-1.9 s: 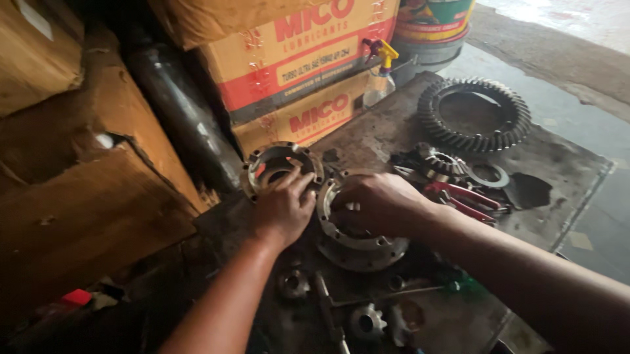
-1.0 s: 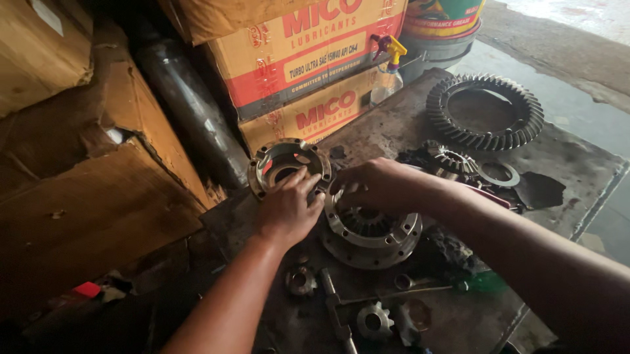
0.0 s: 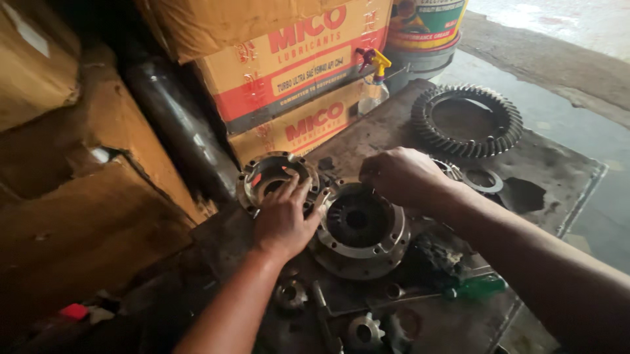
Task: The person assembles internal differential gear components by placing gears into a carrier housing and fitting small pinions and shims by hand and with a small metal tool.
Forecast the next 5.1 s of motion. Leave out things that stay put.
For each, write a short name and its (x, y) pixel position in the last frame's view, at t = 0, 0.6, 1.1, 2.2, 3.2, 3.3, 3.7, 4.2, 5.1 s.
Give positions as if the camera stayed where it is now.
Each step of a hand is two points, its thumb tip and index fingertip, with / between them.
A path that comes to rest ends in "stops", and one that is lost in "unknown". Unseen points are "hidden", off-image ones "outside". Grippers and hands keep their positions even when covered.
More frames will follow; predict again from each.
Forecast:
thin flat metal strip: hidden hidden (379, 193) (393, 179) (395, 180) (395, 180) (396, 181) (395, 348) (399, 346)
left hand: (323, 206)/(306, 177) (326, 210)/(312, 179) (330, 214)/(316, 181) (332, 215)/(316, 182) (329, 208)/(318, 180) (330, 208)/(319, 179) (327, 209)/(317, 180) (328, 209)/(318, 179) (334, 211)/(325, 177)
right hand: (366, 180)/(364, 179) (375, 188)/(379, 186) (378, 203)/(373, 194) (380, 223)/(377, 222) (378, 199)/(376, 194) (380, 205)/(378, 198) (370, 241)/(368, 227) (382, 310)/(391, 297) (352, 210)/(362, 199)

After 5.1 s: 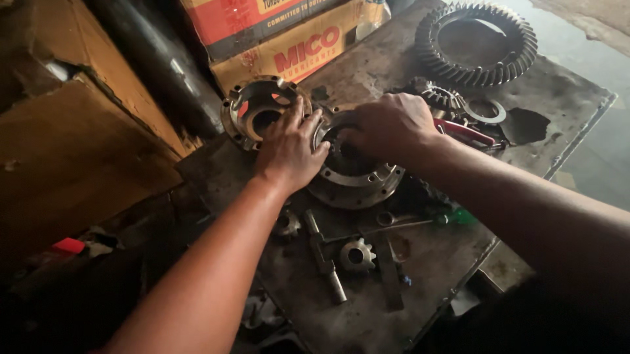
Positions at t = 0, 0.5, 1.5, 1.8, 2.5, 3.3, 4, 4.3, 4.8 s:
left hand: (328, 145)/(317, 108) (328, 146)/(316, 107) (321, 134)/(317, 109) (320, 139)/(315, 110) (319, 138)/(315, 110) (319, 138)/(315, 110) (318, 140)/(313, 112) (321, 141)/(315, 111) (325, 147)/(313, 111)
right hand: (346, 142)/(358, 132) (351, 157)/(344, 139) (332, 171)/(349, 166) (337, 147)/(337, 139) (326, 158)/(335, 152) (331, 173)/(344, 168) (328, 169)/(332, 166) (350, 142)/(379, 139) (350, 170)/(368, 165)

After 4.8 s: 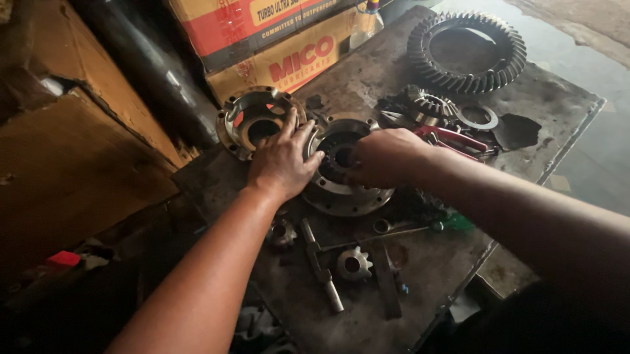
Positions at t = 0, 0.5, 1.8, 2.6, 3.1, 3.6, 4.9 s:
right hand: (345, 179)/(363, 173) (331, 165)/(346, 166) (342, 174)/(372, 170) (338, 182)/(365, 181) (363, 162)/(384, 167) (349, 157)/(357, 155) (329, 165)/(338, 163)

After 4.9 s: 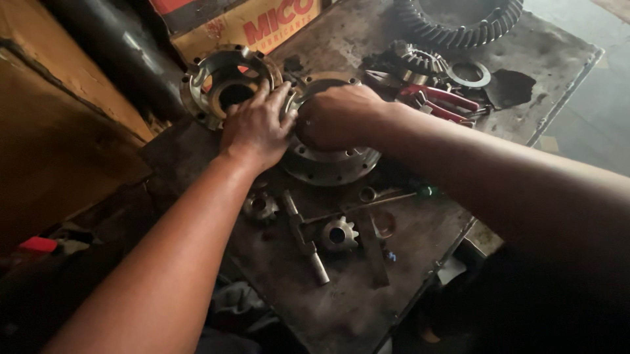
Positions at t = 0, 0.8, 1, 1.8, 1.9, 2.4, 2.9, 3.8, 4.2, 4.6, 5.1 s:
dark splined side gear: (325, 126) (324, 126) (329, 119) (322, 115) (321, 115) (321, 118) (321, 117) (313, 114) (302, 116) (311, 119) (303, 117)
right hand: (309, 134)/(319, 132) (321, 128)/(322, 122) (327, 114)/(326, 99) (347, 133)/(366, 140) (332, 144)/(351, 143) (341, 120)/(363, 117) (329, 119)/(332, 116) (333, 116)/(347, 111) (321, 149)/(329, 150) (340, 116)/(362, 115) (310, 124)/(317, 125)

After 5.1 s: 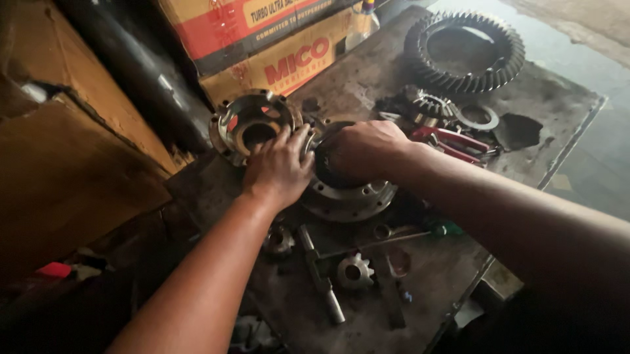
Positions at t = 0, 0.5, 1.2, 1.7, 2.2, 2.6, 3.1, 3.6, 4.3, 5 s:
steel differential pinion shaft: (322, 274) (322, 274) (339, 254) (328, 178) (336, 146) (337, 150) (364, 131) (348, 148) (360, 153) (347, 144)
small bevel pinion gear: (279, 241) (279, 241) (279, 241) (279, 241) (279, 241) (279, 241) (279, 241) (279, 241) (288, 229) (281, 196)
copper cupped thrust washer: hidden hidden hidden hidden hidden hidden (297, 184) (313, 154) hidden hidden
dark splined side gear: (341, 163) (335, 159) (369, 161) stops
left hand: (311, 155)/(304, 125) (313, 157)/(302, 125) (307, 153)/(296, 130) (323, 158)/(316, 167) (308, 141)/(322, 143) (299, 222)/(280, 222) (320, 187)/(300, 182) (323, 151)/(309, 152) (301, 239)/(277, 217) (294, 181)/(293, 177)
right hand: (332, 159)/(337, 160) (339, 172)/(358, 171) (331, 253)/(349, 255) (333, 203)/(343, 192) (349, 167)/(344, 152) (349, 165)/(356, 157) (371, 147)/(373, 137) (347, 160)/(364, 162) (367, 140)/(382, 135) (352, 160)/(355, 147)

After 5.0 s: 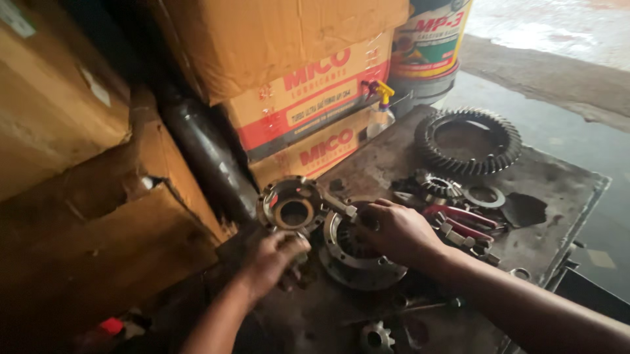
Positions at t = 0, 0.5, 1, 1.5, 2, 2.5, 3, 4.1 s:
steel differential pinion shaft: (352, 211) (352, 193) (354, 192) (349, 190) (370, 179) (370, 185) (353, 205) (353, 201)
small bevel pinion gear: (295, 254) (321, 180) (323, 194) (339, 196) (356, 190) (356, 195) (342, 220) (344, 213)
copper cupped thrust washer: hidden hidden (328, 204) (304, 265) (299, 253) (295, 240) (290, 229) (326, 200)
left hand: (308, 241)/(308, 238) (314, 164)/(321, 170) (321, 168)/(318, 159) (331, 180)/(318, 158) (311, 273)/(294, 254) (314, 264)/(297, 257) (282, 210)/(291, 219) (326, 199)/(326, 180)
right hand: (356, 225)/(359, 214) (365, 210)/(363, 195) (358, 207)/(361, 194) (354, 206)/(356, 189) (371, 195)/(374, 181) (371, 197)/(376, 185) (356, 215)/(357, 202) (357, 216)/(357, 204)

